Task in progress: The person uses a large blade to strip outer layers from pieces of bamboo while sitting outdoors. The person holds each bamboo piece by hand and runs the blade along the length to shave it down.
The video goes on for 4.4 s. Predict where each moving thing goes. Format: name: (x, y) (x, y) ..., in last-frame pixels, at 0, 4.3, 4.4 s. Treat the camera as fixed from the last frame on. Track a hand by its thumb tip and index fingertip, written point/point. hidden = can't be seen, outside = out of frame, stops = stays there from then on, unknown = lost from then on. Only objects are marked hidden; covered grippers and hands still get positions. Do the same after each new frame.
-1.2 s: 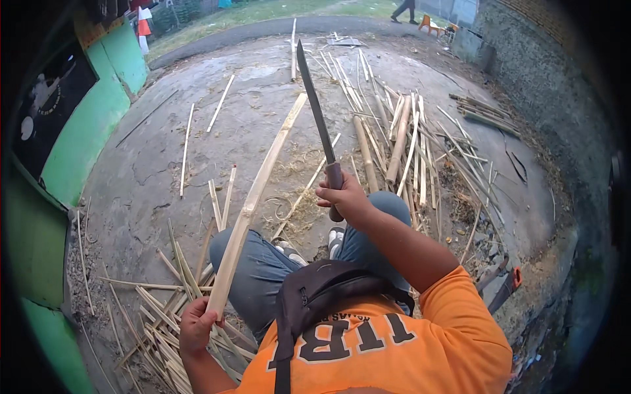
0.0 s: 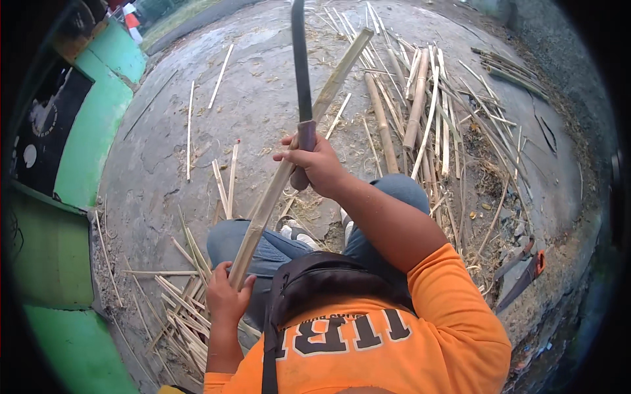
machete with brown handle: (304, 94) (285, 193) (282, 192)
long flat bamboo strip: (293, 158) (270, 131) (266, 131)
left hand: (248, 274)/(231, 264) (268, 205)/(257, 205) (266, 206)/(254, 206)
right hand: (290, 154)/(290, 142) (403, 150)/(415, 154) (401, 150)/(410, 155)

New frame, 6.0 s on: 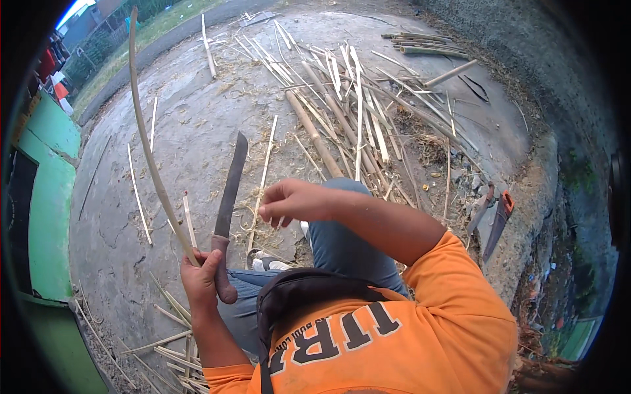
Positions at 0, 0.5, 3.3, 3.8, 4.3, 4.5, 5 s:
machete with brown handle: (226, 212) (219, 196) (245, 160) (222, 156) (224, 157) (221, 153) (244, 158)
long flat bamboo strip: (146, 148) (152, 161) (254, 150) (234, 150) (238, 121) (242, 117) (182, 152)
left hand: (220, 251)/(204, 252) (225, 231)/(210, 238) unknown
right hand: (264, 200)/(268, 207) (218, 219)/(216, 239) (249, 175)/(257, 181) (224, 180)/(233, 186) (228, 193)/(232, 192) (225, 194)/(234, 195) (248, 172)/(251, 168)

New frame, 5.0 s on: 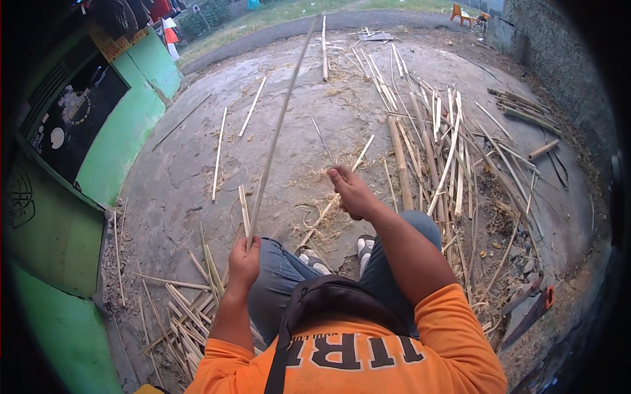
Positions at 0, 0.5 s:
machete with brown handle: (331, 160) (322, 136)
long flat bamboo strip: (277, 133) (241, 191)
left hand: (259, 238)/(259, 246) (236, 304)/(245, 314)
right hand: (331, 172)/(334, 171) (353, 163)/(340, 156)

